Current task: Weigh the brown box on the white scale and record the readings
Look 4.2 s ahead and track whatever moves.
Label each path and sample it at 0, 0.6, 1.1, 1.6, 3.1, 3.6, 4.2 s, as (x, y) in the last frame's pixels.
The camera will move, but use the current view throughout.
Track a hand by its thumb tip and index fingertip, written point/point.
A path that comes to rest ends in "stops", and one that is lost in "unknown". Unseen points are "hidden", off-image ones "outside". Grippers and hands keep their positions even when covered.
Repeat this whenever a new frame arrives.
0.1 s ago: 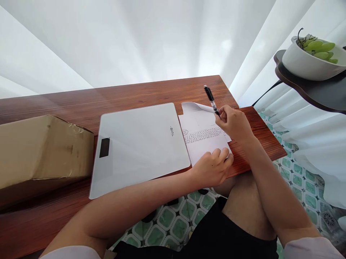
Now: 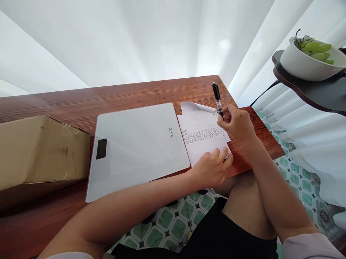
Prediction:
black and clear pen: (218, 103) (251, 130) (243, 126) (243, 126) (243, 123) (242, 123) (231, 127)
right hand: (220, 118)/(223, 117) (232, 125)/(237, 128) (220, 127)/(226, 132) (219, 126)/(227, 132) (220, 126)/(227, 132) (222, 125)/(230, 132) (222, 124)/(225, 119)

